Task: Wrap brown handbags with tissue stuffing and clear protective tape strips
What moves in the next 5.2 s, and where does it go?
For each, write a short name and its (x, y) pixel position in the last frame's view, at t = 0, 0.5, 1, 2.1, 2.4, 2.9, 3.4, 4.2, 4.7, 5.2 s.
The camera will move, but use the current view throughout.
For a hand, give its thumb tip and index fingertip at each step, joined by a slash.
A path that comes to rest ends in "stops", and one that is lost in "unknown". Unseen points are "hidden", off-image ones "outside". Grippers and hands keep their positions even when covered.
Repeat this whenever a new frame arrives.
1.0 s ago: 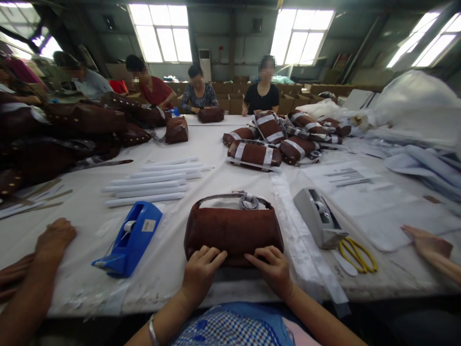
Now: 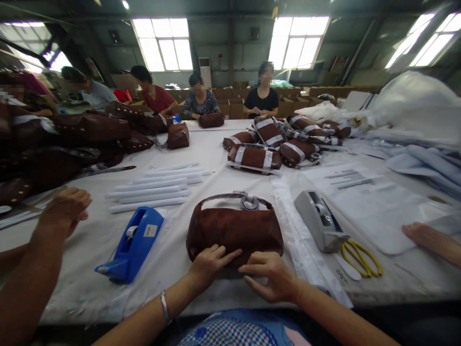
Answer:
brown leather handbag: (235, 234) (233, 230) (234, 226) (235, 219) (236, 217) (235, 212) (235, 209) stops
left hand: (225, 256)/(240, 247) (226, 253)/(236, 246) (229, 255)/(236, 248) (208, 230)/(208, 214) (205, 223)/(191, 212) (205, 225)/(199, 212) (203, 226)/(201, 212) (216, 217)/(218, 202) (226, 218)/(226, 204) (225, 218)/(225, 203)
right hand: (248, 277)/(239, 271) (233, 266)/(248, 277) (234, 240)/(240, 257) (217, 243)/(230, 250) (218, 236)/(230, 242) (206, 232)/(221, 237) (205, 224)/(218, 231) (224, 215)/(235, 223) (244, 200)/(253, 214) (259, 218)/(256, 230)

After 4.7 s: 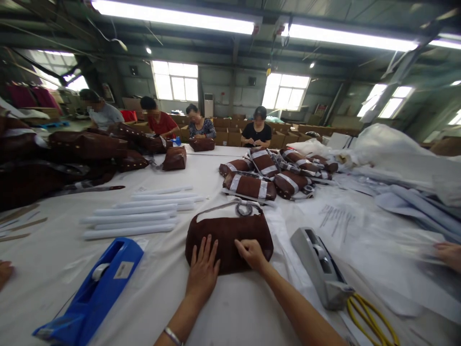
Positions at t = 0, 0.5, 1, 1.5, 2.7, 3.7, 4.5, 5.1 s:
brown leather handbag: (229, 242) (229, 240) (226, 232) (214, 233) (216, 265) stops
right hand: (239, 235)/(248, 252) (255, 257)/(251, 270) (241, 239)/(239, 235) (214, 258)/(204, 250) (241, 293)/(226, 286) (230, 273)/(223, 255) stops

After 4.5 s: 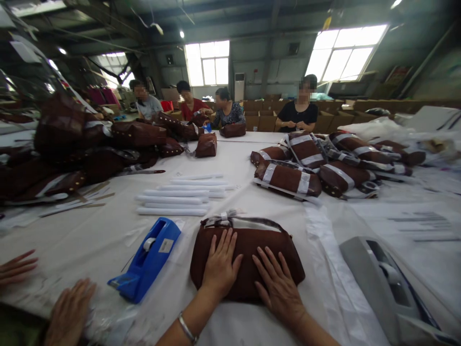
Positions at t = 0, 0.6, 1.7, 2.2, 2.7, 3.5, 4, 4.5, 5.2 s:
brown leather handbag: (246, 260) (242, 258) (244, 260) (245, 250) (243, 253) (241, 259) (238, 256) (245, 270) (246, 273)
left hand: (238, 253)/(238, 231) (248, 254)/(249, 233) (238, 279)/(245, 262) (228, 270)/(233, 262) (214, 248)/(217, 232) (230, 275)/(237, 257) (230, 273)/(236, 255) (233, 290)/(241, 272) (242, 310)/(257, 293)
right hand: (259, 275)/(251, 255) (258, 277)/(252, 255) (252, 245)/(252, 224) (248, 261)/(242, 247) (247, 263)/(238, 251) (227, 231)/(230, 226) (210, 236)/(217, 234) (225, 252)/(223, 236) (273, 296)/(262, 282)

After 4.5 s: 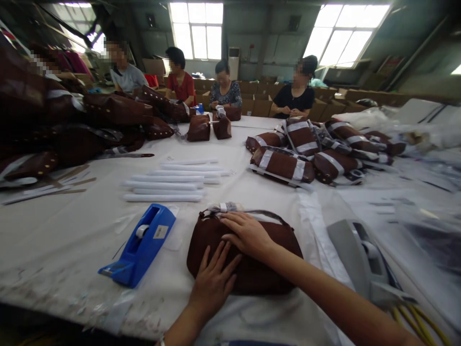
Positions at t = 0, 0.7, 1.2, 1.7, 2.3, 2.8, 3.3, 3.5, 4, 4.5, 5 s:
brown leather handbag: (244, 255) (247, 258) (245, 249) (246, 251) (246, 256) (244, 254) (242, 251) (242, 252) (242, 253) (237, 251) (233, 247)
white paper roll: (164, 198) (164, 198) (158, 196) (177, 180) (265, 327) (267, 292) (250, 292) (252, 296) (248, 286) (244, 280) (241, 270)
left hand: (232, 273)/(241, 256) (242, 290)/(256, 275) (243, 277)/(255, 273) (242, 274)/(253, 264) (233, 280)/(254, 269) (235, 279)/(254, 267) (237, 284)/(254, 271) (241, 282)/(254, 270) (238, 282)/(259, 271) (236, 278)/(255, 267) (230, 271)/(245, 262)
right hand: (225, 239)/(222, 223) (274, 278)/(263, 266) (187, 202)/(188, 195) (224, 196)/(220, 187) (341, 328)/(324, 310) (302, 295)/(297, 282) (285, 290)/(272, 278) (290, 308)/(279, 298) (293, 313)/(290, 303) (279, 300)/(283, 287) (278, 313)/(272, 275)

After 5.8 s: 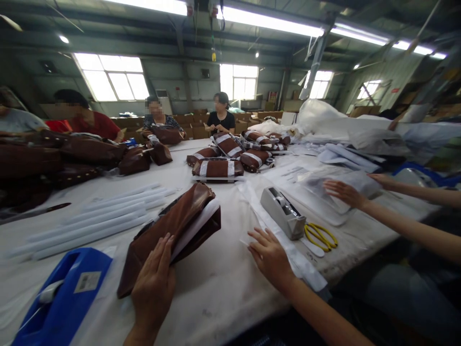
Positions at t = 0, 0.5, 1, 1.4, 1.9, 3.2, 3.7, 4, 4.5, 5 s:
brown leather handbag: (171, 236) (170, 236) (167, 234) (169, 230) (182, 237) hidden hidden (189, 255) stops
white paper roll: (176, 248) (174, 247) (171, 247) (171, 244) (191, 251) hidden hidden (198, 279) (192, 280) (195, 282)
translucent white paper strip: (250, 248) (236, 275) (222, 270) (221, 264) (216, 277) (190, 211) (198, 211) (210, 208) (211, 236) (212, 241)
left hand: (169, 263)/(169, 240) (166, 263)/(166, 240) (162, 263)/(163, 239) (162, 259)/(162, 235) (175, 265)/(189, 241) unknown
right hand: (252, 247)/(247, 249) (238, 263)/(233, 266) (212, 261)/(201, 241) (209, 252)/(206, 236) (211, 252)/(206, 242) (197, 215)/(196, 221) (203, 209)/(199, 211) (209, 212)/(203, 210) (226, 242)/(210, 245) (229, 256)/(214, 255)

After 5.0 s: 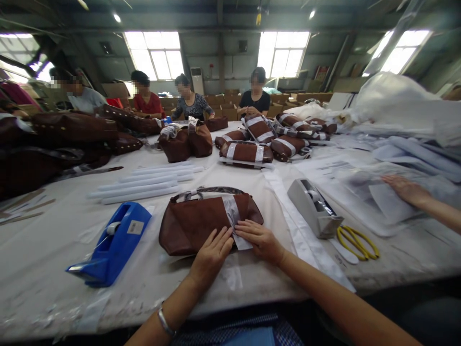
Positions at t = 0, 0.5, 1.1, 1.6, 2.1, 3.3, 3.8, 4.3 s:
right hand: (248, 237)/(235, 232) (249, 243)/(236, 238) (233, 272)/(231, 270) (250, 281)/(242, 281) (253, 259)/(241, 261) (248, 244)/(241, 247) (245, 238)/(239, 233) (242, 233)/(233, 233)

